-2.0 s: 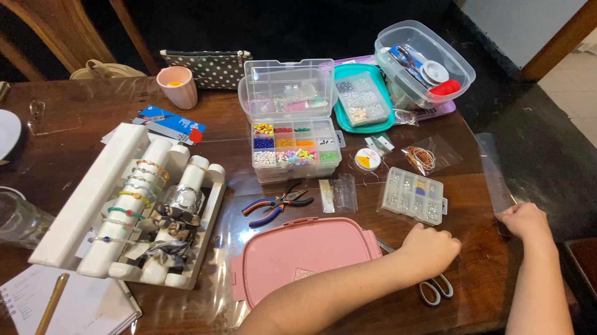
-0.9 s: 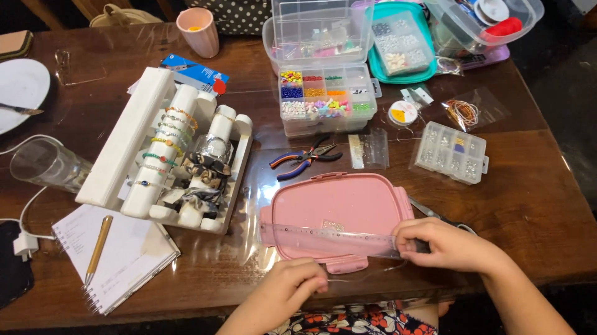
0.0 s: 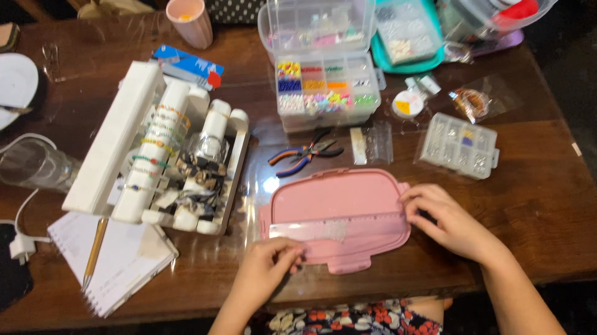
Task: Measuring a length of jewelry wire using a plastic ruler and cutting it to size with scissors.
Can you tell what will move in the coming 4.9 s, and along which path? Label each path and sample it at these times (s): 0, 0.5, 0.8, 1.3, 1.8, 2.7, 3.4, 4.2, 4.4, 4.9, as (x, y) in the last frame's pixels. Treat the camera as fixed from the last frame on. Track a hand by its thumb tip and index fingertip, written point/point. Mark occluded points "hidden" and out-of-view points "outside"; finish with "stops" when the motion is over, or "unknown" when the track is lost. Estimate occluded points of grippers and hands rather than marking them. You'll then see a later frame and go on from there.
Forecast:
thin jewelry wire: (336, 245) (320, 230) (321, 230) (326, 229) (327, 226) (331, 223) (339, 220) (346, 200) (342, 217) (347, 197)
left hand: (300, 250)/(308, 254) (257, 235)/(262, 233) (262, 236)/(265, 233) (271, 233)/(275, 233) (272, 230)/(273, 228) (275, 226)/(278, 223) (278, 226)/(280, 226) (300, 253)/(301, 250) (303, 257)/(304, 250) (311, 204)/(308, 205)
right hand: (408, 218)/(410, 222) (381, 228)/(382, 229) (376, 225)/(378, 227) (382, 217)/(386, 222) (385, 217)/(386, 220) (387, 213)/(390, 220) (403, 207)/(404, 215) (384, 156)/(385, 158) (370, 186)/(370, 186) (372, 175)/(381, 180)

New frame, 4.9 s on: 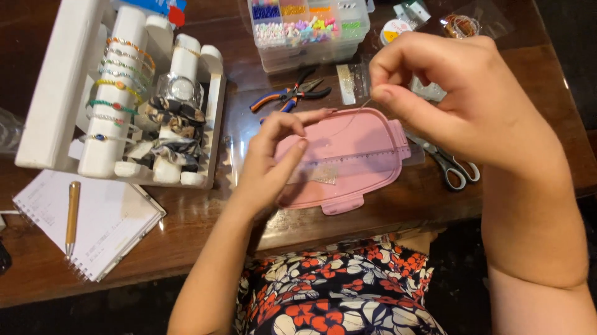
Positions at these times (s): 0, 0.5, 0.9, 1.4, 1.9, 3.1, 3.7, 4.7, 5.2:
clear plastic ruler: (350, 165) (350, 165) (350, 165) (350, 165) (356, 171) (501, 141) stops
thin jewelry wire: (345, 124) (381, 91) (383, 92) (341, 145) (329, 153) hidden (309, 121) (307, 135) (306, 134)
left hand: (305, 139)/(302, 140) (335, 169)/(347, 168) (334, 179)/(345, 180) (318, 163)/(332, 157) (318, 166)/(324, 153) (326, 177)/(332, 180) (306, 125)/(306, 118) (306, 133)/(306, 132) (307, 136)/(306, 137)
right hand: (374, 89)/(383, 95) (412, 30)/(415, 40) (417, 27)/(418, 36) (376, 116)/(369, 109) (385, 183)/(387, 173) (366, 171)/(357, 163) (314, 127)/(312, 121) (308, 136)/(304, 123) (308, 133)/(303, 129)

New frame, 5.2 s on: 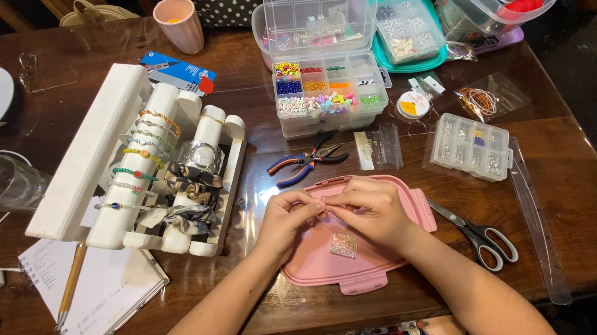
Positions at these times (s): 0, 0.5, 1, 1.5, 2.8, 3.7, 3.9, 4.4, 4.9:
thin jewelry wire: (324, 205) (328, 202) (328, 200) (327, 201) (330, 199) (328, 200) (320, 200) (301, 201) (287, 186)
left hand: (324, 205)/(323, 205) (326, 204)/(327, 201) (326, 204)/(324, 198) (321, 203)/(320, 206) (329, 214)/(328, 205) (322, 206)/(329, 207) (304, 194)/(311, 198) (262, 176)/(269, 177) (210, 168)/(217, 168)
right hand: (326, 206)/(321, 202) (330, 202)/(330, 201) (333, 202)/(332, 201) (333, 204)/(332, 202) (331, 193)/(326, 194) (330, 196)/(328, 198) (332, 190)/(324, 197) (331, 201)/(323, 211) (337, 193)/(335, 202)

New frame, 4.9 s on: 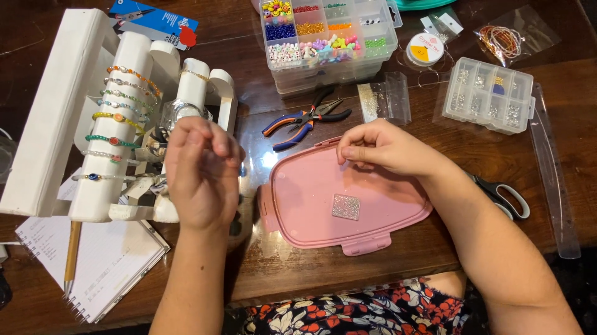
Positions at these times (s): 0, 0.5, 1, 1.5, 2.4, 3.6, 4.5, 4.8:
thin jewelry wire: (285, 149) (310, 132) (301, 170) (306, 167) (323, 162) (318, 173) stops
left hand: (195, 132)/(204, 131) (281, 145)/(287, 144) (235, 198)/(250, 170) (264, 177)/(266, 177) (320, 169)/(318, 162) (316, 177)/(318, 175) (323, 178)/(321, 176) (321, 179)/(320, 178)
right hand: (340, 155)/(339, 164) (346, 151)/(337, 153) (352, 153)/(349, 151) (354, 161)/(345, 161) (323, 168)/(334, 154) (320, 178)/(320, 165) (321, 172)/(319, 167) (321, 172)/(320, 174)

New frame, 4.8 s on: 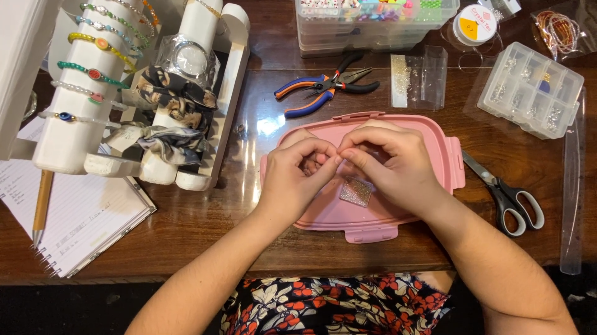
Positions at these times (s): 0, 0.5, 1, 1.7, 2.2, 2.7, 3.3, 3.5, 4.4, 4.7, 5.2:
thin jewelry wire: (339, 154) (340, 152) (338, 150) (337, 147) (338, 149) (352, 138) (395, 104) (395, 107) (366, 97) (337, 114) (272, 126)
left hand: (338, 160)/(337, 158) (338, 160)/(343, 154) (337, 155)/(339, 151) (339, 155)/(342, 151) (337, 158)/(341, 153) (335, 152)/(338, 165) (328, 147)/(335, 140) (331, 153)/(341, 139) (287, 132)/(285, 123) (260, 146)/(244, 117) (176, 149)/(142, 122)
right hand: (341, 152)/(340, 153) (345, 145)/(344, 147) (339, 153)/(339, 148) (335, 149)/(336, 146) (338, 149)/(339, 145) (369, 119)/(364, 123) (464, 59)/(461, 66) (477, 52)/(472, 59) (473, 50)/(472, 58) (427, 76)/(425, 83) (371, 123)/(370, 127)

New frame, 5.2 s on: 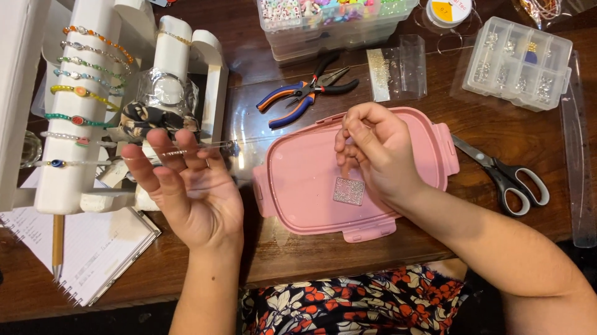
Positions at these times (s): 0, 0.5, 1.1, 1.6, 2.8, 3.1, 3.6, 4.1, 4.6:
thin jewelry wire: (252, 140) (250, 152) (245, 149) (250, 148) (321, 166) (320, 167) (325, 167) (319, 167) (318, 166)
black and grey scissors: (504, 174) (504, 174) (504, 174) (504, 174) (504, 174) (501, 177) (593, 271) (323, 259) (319, 250)
left hand: (164, 174)/(130, 153) (169, 176)/(143, 174) (162, 163)/(142, 181) (166, 154)/(145, 175) (288, 158)/(254, 162) (291, 159)/(256, 163) (294, 156)/(258, 169) (296, 158)/(267, 175) (297, 162)/(273, 179)
right hand: (349, 123)/(349, 126) (348, 121)/(349, 127) (351, 121)/(352, 125) (343, 125)/(343, 128) (512, 191)/(514, 168) (515, 205)/(523, 178) (585, 247)/(590, 227) (363, 288)/(339, 263) (341, 267)/(334, 255)

